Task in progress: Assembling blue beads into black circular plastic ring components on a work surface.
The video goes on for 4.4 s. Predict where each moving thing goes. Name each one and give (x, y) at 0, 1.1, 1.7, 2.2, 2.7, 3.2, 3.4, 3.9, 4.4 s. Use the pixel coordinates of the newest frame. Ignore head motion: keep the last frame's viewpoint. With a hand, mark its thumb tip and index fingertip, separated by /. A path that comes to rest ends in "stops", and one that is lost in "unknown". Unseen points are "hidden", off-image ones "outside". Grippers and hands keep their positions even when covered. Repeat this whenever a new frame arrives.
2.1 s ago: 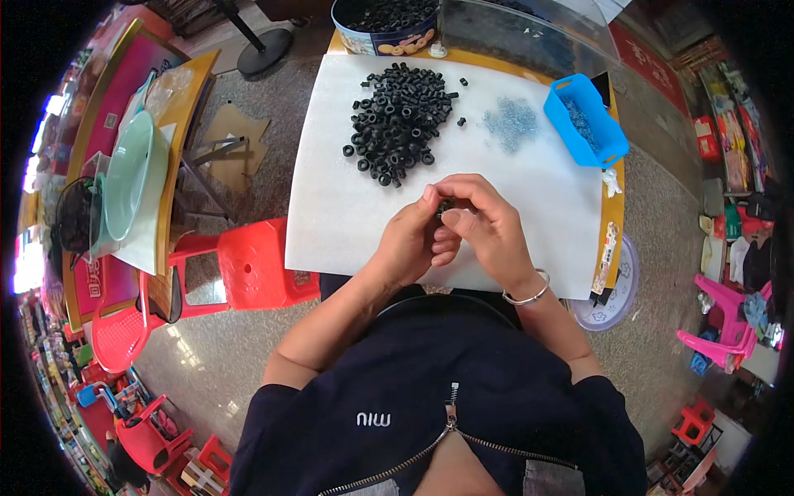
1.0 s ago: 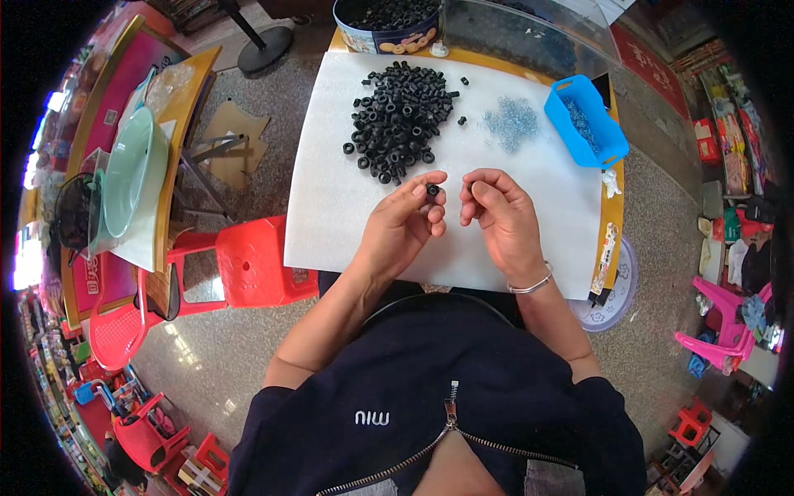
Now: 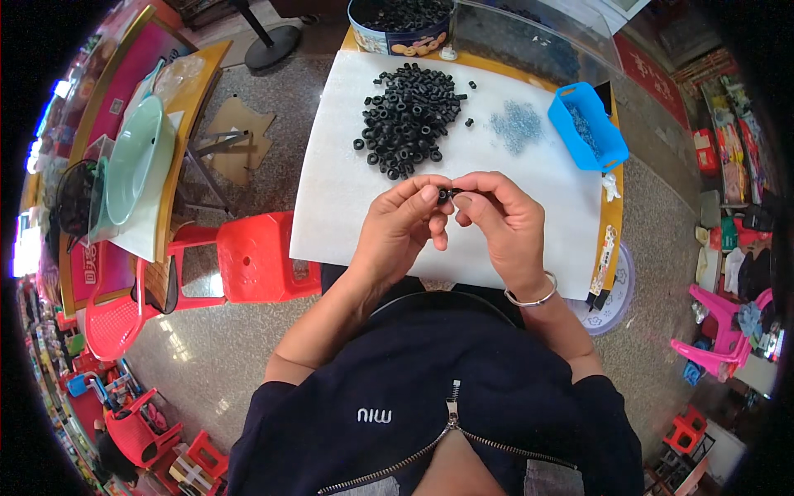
left hand: (428, 185)/(448, 183) (436, 192)/(448, 188) (433, 192)/(443, 189) (433, 200)/(441, 197) (439, 199)/(448, 194) (434, 194)/(443, 198) (438, 195)/(445, 197) (451, 207)/(456, 207) (447, 193)/(461, 200)
right hand: (465, 198)/(456, 186) (473, 199)/(460, 184) (468, 204)/(456, 191) (464, 215)/(461, 205) (458, 211)/(459, 198) (463, 212)/(460, 194) (464, 212)/(460, 196) (459, 217)/(458, 207) (457, 197)/(457, 180)

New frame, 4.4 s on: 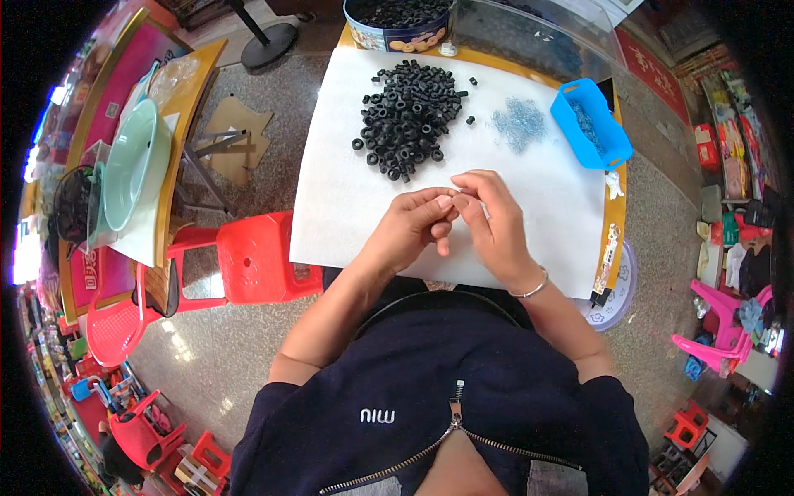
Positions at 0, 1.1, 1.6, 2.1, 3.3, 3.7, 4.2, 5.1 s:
black plastic ring: hidden hidden (440, 154) (446, 181) (442, 185) (448, 187) (452, 193) (446, 188)
left hand: (449, 194)/(463, 200) (439, 187)/(456, 191) (441, 189)/(459, 190) (440, 187)/(447, 176) (435, 184)/(449, 178) (440, 190)/(455, 182) (444, 191)/(460, 187) (438, 186)/(454, 181)
right hand: (460, 198)/(460, 180) (524, 27)/(527, 18) (444, 162)/(447, 150) (453, 190)/(452, 172) (480, 172)/(479, 166) (454, 191)/(457, 185) (459, 178)/(455, 179) (475, 126)/(473, 117)

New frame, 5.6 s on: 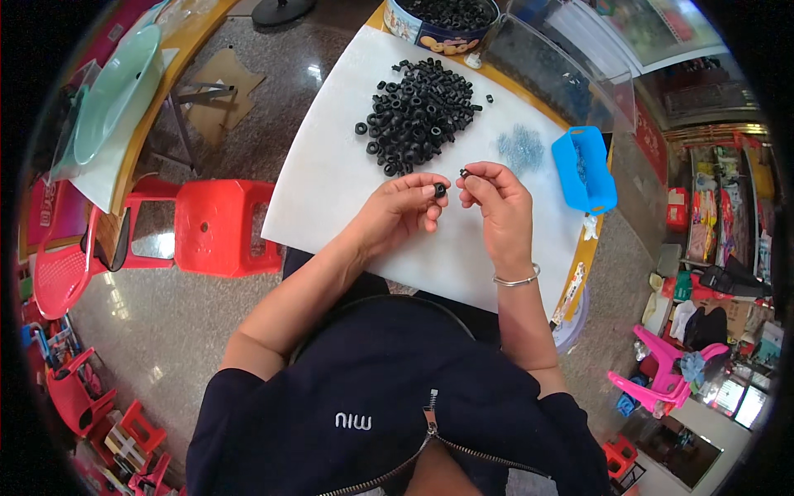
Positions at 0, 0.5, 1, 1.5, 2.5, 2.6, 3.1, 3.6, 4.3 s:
black plastic ring: (439, 190) (441, 189) (442, 194) (444, 201) hidden hidden (532, 101) hidden hidden
small black plastic plug: (464, 174) (451, 190) hidden hidden hidden hidden hidden hidden hidden
left hand: (430, 187)/(445, 184) (432, 187)/(445, 183) (435, 194)/(445, 187) (439, 198)/(449, 195) (434, 192)/(447, 201) (439, 193)/(450, 202) (438, 184)/(454, 195) (440, 193)/(455, 197) (430, 181)/(442, 174)
right hand: (472, 180)/(467, 169) (460, 194)/(455, 185) (458, 199)/(454, 189) (457, 208)/(455, 196) (437, 213)/(436, 188) (439, 214)/(437, 190) (530, 108)/(534, 96) (466, 125)/(468, 109) (452, 176)/(454, 170)

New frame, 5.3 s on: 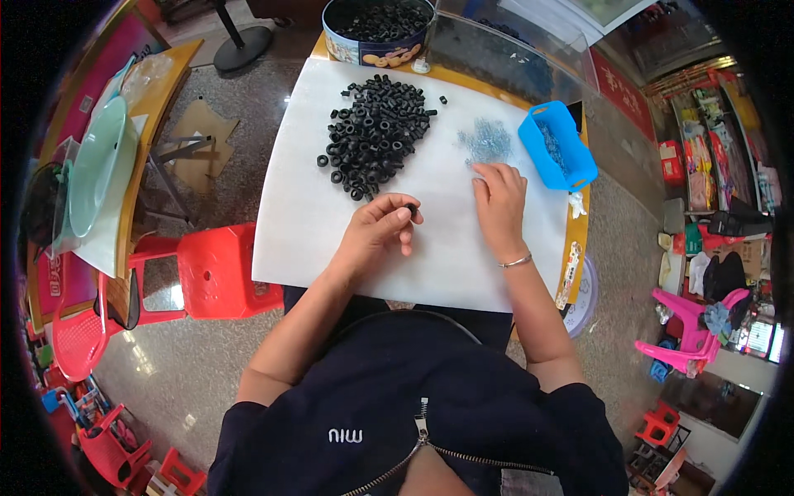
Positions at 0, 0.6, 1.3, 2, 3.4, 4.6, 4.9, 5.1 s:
black plastic ring: (411, 210) (411, 210) (420, 213) hidden (391, 189) stops
left hand: (407, 209)/(416, 207) (405, 209)/(413, 205) (420, 221)/(417, 209) (424, 194)/(425, 181) (451, 186)/(448, 181) (453, 187)/(449, 187) (447, 189)/(446, 180) (446, 187)/(446, 175)
right hand: (479, 182)/(477, 170) (469, 189)/(467, 180) (471, 195)/(471, 190) (466, 193)/(469, 188) (468, 192)/(464, 188) (474, 185)/(469, 178) stops

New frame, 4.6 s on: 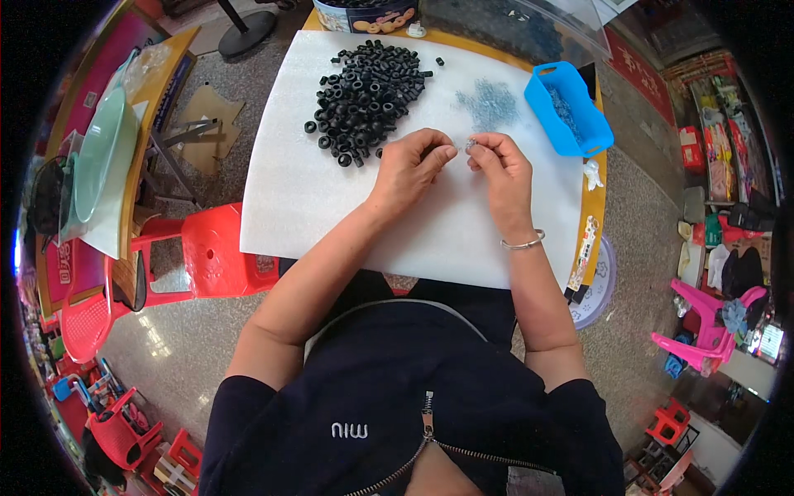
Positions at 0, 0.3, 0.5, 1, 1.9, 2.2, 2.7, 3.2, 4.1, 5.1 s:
left hand: (453, 152)/(449, 153) (447, 155)/(446, 145) (445, 152)/(446, 139) (453, 150)/(449, 146) (451, 147)/(455, 138) (450, 149)/(457, 139) (447, 145)/(450, 133) (438, 138)/(438, 129) (444, 126)/(447, 121) (387, 167)/(389, 160)
right hand: (475, 149)/(471, 142) (475, 150)/(473, 143) (473, 150)/(471, 142) (467, 153)/(464, 147) (465, 156)/(464, 150) (468, 155)/(467, 149) (474, 157)/(473, 148) (493, 148)/(489, 142) (485, 147)/(483, 131) (488, 150)/(487, 146)

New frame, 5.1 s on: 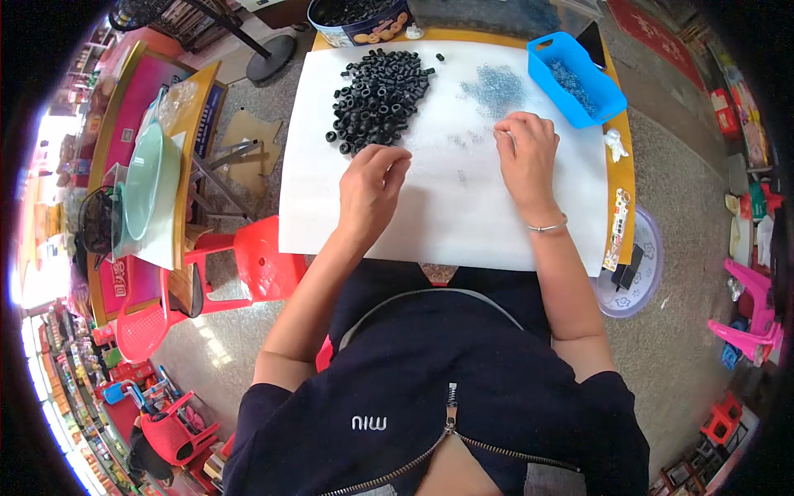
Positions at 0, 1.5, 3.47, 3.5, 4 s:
left hand: (404, 163)/(405, 157) (426, 174)/(438, 166) (417, 180)/(430, 169) stops
right hand: (501, 134)/(499, 131) (453, 181)/(448, 170) (427, 178)/(430, 172) (427, 177)/(430, 172) (446, 145)/(446, 143)

